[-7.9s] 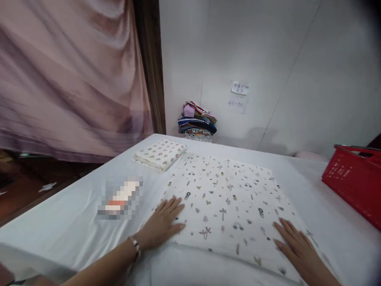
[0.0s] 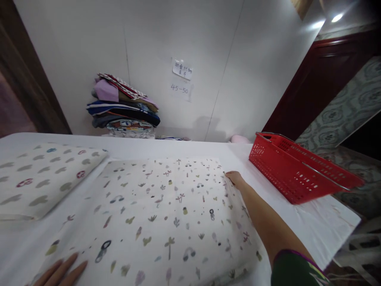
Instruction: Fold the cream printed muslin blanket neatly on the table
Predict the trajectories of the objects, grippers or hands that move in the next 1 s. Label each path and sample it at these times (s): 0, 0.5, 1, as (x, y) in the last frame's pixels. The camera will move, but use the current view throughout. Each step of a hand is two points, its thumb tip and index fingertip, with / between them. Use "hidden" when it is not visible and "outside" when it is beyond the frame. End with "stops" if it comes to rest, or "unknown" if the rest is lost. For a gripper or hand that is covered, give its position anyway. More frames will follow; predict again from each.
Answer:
cream printed muslin blanket: (167, 208) (175, 213) (168, 225)
right hand: (225, 175)/(225, 176) (225, 173)/(226, 170) (209, 191)/(208, 184)

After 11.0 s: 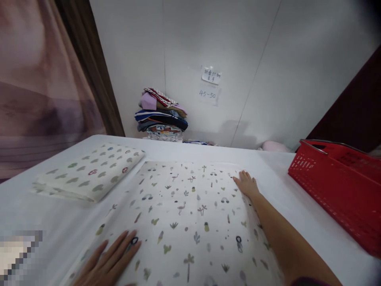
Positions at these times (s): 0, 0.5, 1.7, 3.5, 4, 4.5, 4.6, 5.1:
cream printed muslin blanket: (190, 216) (190, 216) (190, 216) (179, 207) (180, 208) (186, 213) (186, 213) (188, 222)
right hand: (235, 177)/(240, 172) (203, 174)/(206, 167) (194, 222)/(198, 200) outside outside outside outside outside

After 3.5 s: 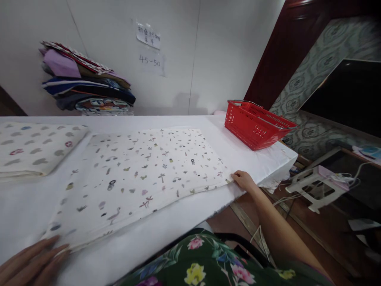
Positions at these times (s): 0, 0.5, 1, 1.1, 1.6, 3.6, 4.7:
cream printed muslin blanket: (146, 165) (146, 165) (153, 167) (153, 167) (155, 166) (163, 165) (159, 164)
right hand: (232, 175)/(232, 179) (232, 176)/(234, 179) (232, 173)/(233, 172) stops

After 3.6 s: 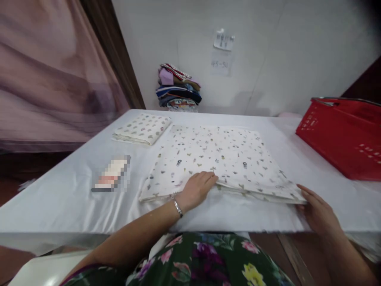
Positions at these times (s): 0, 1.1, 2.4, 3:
left hand: (209, 184)/(216, 180) (216, 191)/(215, 189) (218, 186)/(217, 186) (221, 199)/(218, 190)
right hand: (300, 193)/(297, 188) (305, 192)/(298, 189) (305, 188)/(300, 187) (308, 185)/(303, 185)

